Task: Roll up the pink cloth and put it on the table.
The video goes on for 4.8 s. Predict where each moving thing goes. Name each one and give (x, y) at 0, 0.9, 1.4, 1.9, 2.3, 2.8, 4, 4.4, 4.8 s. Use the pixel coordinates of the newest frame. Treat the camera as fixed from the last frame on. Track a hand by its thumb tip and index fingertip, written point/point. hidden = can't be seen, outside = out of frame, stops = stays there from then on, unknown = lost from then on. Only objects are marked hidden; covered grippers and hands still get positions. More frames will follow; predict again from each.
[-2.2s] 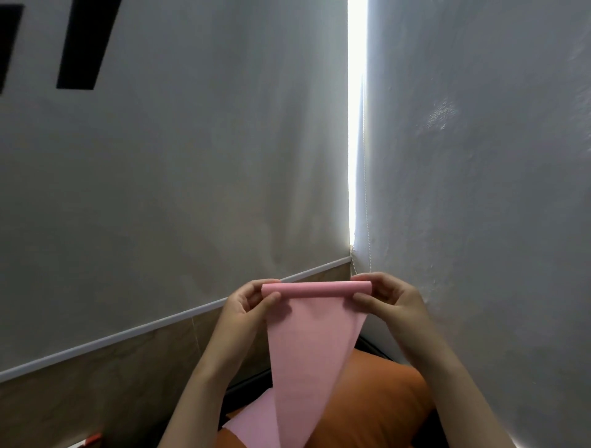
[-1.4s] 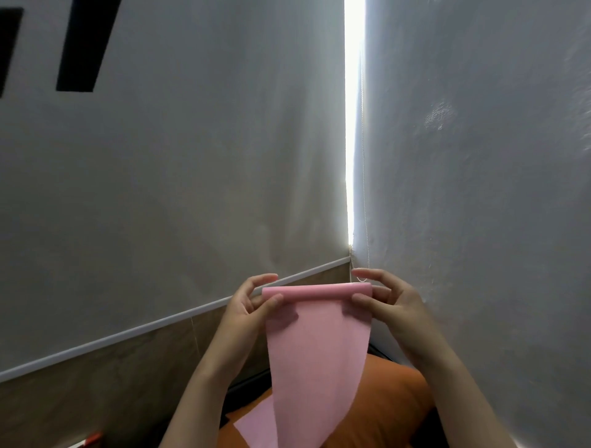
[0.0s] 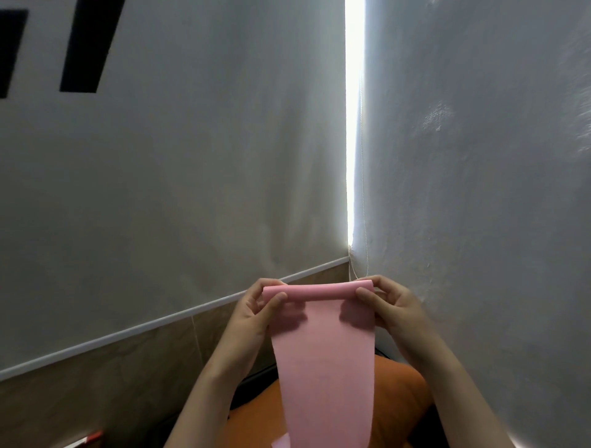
pink cloth band: (322, 340) (334, 344) (342, 341) (352, 343) (361, 345) (382, 356) (412, 446) outside outside
left hand: (287, 294)/(290, 289) (301, 309)/(300, 290) (310, 302)/(310, 291) (320, 302)/(314, 281) (325, 303)/(326, 292) (345, 306)/(344, 295) (380, 384)/(373, 355) (384, 398)/(385, 382) (377, 388)/(371, 393)
right hand: (357, 292)/(349, 289) (360, 301)/(359, 276) (373, 299)/(371, 285) (380, 298)/(381, 275) (389, 303)/(388, 291) (411, 301)/(417, 303) (451, 399)/(450, 378) (463, 420)/(454, 398) (449, 420)/(446, 414)

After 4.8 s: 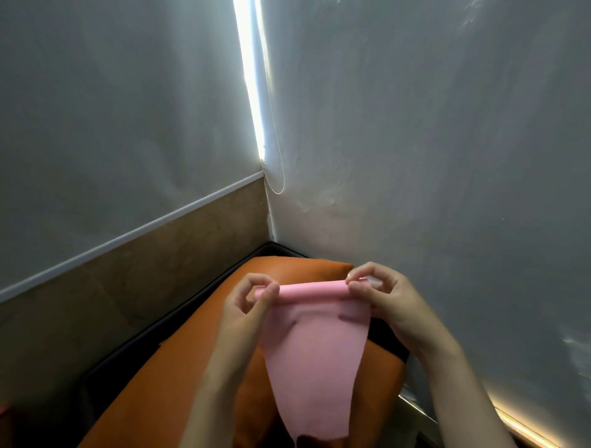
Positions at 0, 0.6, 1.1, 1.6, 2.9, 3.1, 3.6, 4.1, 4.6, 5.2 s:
pink cloth band: (314, 333) (310, 309) (312, 319) (315, 305) (323, 309) (311, 311) (322, 316) (316, 320) (296, 327) (297, 319)
left hand: (285, 283)/(281, 289) (276, 284)/(278, 275) (281, 281)/(284, 272) (286, 280)/(291, 267) (288, 285)/(292, 272) (286, 276)/(291, 276) (285, 281)/(289, 271) (281, 297)/(276, 274) (275, 303)/(274, 290) (269, 294)/(266, 292)
right hand: (346, 291)/(347, 287) (339, 277)/(336, 267) (339, 275)/(343, 271) (350, 276)/(345, 264) (353, 275)/(355, 264) (353, 284)/(355, 267) (350, 284)/(348, 271) (332, 289)/(331, 274) (323, 292)/(322, 278) (316, 288)/(318, 268)

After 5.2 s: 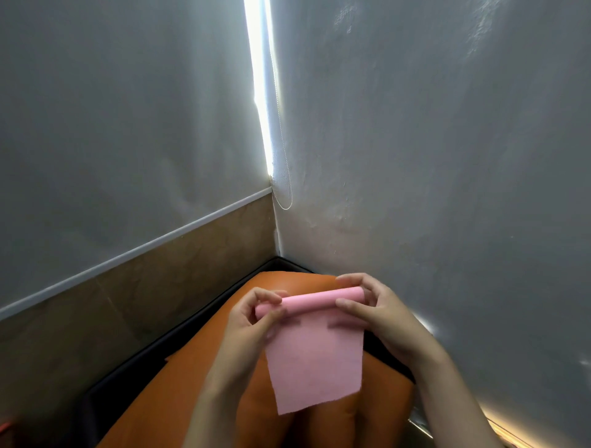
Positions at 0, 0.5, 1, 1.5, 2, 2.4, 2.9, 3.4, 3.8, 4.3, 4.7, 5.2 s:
pink cloth band: (313, 334) (319, 323) (325, 316) (325, 317) (316, 326) (324, 312) (320, 315) (321, 314) (324, 306) (325, 303) (327, 308) (319, 312)
left hand: (285, 309)/(283, 307) (298, 304)/(289, 285) (293, 288)/(287, 281) (301, 292)/(294, 290) (303, 291)/(289, 298) (286, 284)/(287, 283) (285, 281)/(293, 283) (290, 291)/(292, 282) (289, 284)/(290, 278) (289, 283)/(296, 280) (294, 287)/(296, 283) (291, 288)/(293, 283)
right hand: (332, 303)/(333, 283) (335, 291)/(332, 261) (344, 279)/(356, 276) (342, 282)/(348, 267) (344, 288)/(346, 287) (345, 295)/(345, 278) (341, 280)/(337, 261) (344, 281)/(343, 263) (354, 269)/(364, 274) (355, 267)/(360, 274) (354, 270)/(361, 258) (351, 271)/(351, 268)

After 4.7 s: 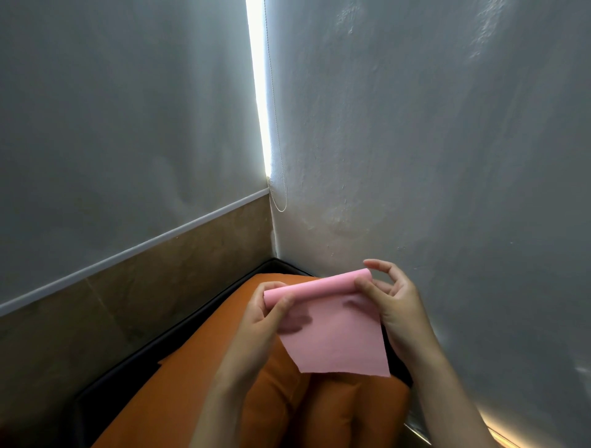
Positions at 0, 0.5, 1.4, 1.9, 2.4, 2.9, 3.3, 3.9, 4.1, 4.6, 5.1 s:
pink cloth band: (326, 316) (318, 321) (317, 324) (320, 318) (321, 319) (325, 314) (316, 312) (319, 316) (321, 312) (324, 308) (324, 307)
left hand: (292, 294)/(294, 290) (289, 296)/(291, 290) (289, 298)/(282, 285) (304, 301)/(289, 282) (303, 294)/(300, 293) (304, 297)/(297, 283) (306, 298)/(298, 288) (309, 298)/(301, 296) (310, 305)/(300, 295) (307, 303)/(301, 293) (308, 295)/(302, 295)
right hand: (354, 277)/(361, 264) (352, 280)/(351, 275) (339, 301)/(346, 281) (338, 292)/(342, 289) (338, 301)/(343, 285) (342, 294)/(343, 287) (339, 306)/(341, 284) (337, 303)/(344, 290) (336, 303)/(342, 283) (340, 309)/(348, 288) (341, 302)/(347, 292)

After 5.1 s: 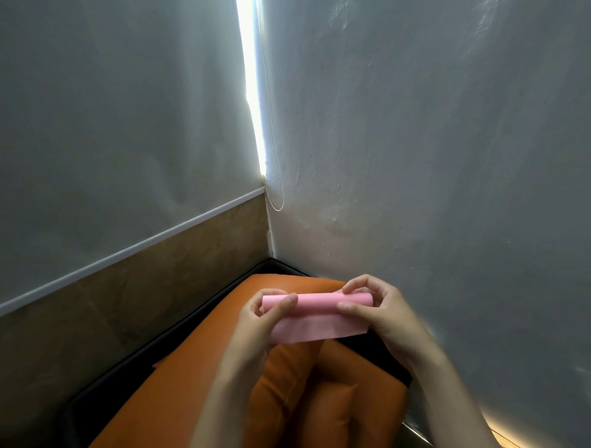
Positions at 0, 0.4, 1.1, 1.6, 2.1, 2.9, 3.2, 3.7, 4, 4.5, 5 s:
pink cloth band: (318, 311) (314, 306) (312, 302) (310, 301) (295, 311) (152, 382) outside outside outside outside outside
left hand: (300, 300)/(295, 299) (293, 303)/(287, 290) (287, 301)/(281, 296) (282, 302)/(271, 294) (264, 316)/(258, 313) (112, 396)/(109, 390) outside outside outside outside outside
right hand: (335, 307)/(341, 295) (335, 299)/(338, 291) (335, 303)/(338, 287) (335, 305)/(341, 285) (328, 299)/(327, 292) (196, 355)/(199, 347) outside outside outside outside outside

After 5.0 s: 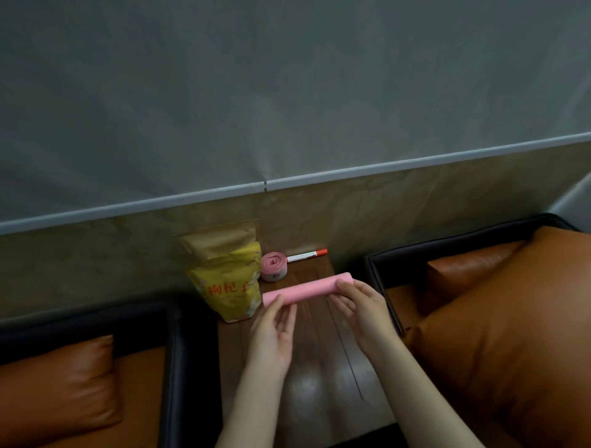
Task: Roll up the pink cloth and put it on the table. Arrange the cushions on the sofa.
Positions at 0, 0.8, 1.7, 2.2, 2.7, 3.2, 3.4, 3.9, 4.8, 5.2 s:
pink cloth band: (307, 290) (315, 295) (313, 261) stops
left hand: (285, 300)/(278, 294) (300, 302)/(298, 301) (299, 266)/(300, 267) (296, 264)/(301, 267) (295, 264)/(302, 267) (297, 263)/(303, 266) (302, 267)/(306, 270) (308, 286)/(309, 283) (408, 303)/(413, 288) (583, 251)/(582, 227)
right hand: (337, 282)/(335, 281) (335, 293)/(337, 289) (329, 258)/(332, 255) (326, 257)/(330, 255) (327, 256)/(329, 257) (330, 254)/(338, 254) (325, 266)/(335, 261) (325, 290)/(330, 273) (485, 322)/(483, 275) outside

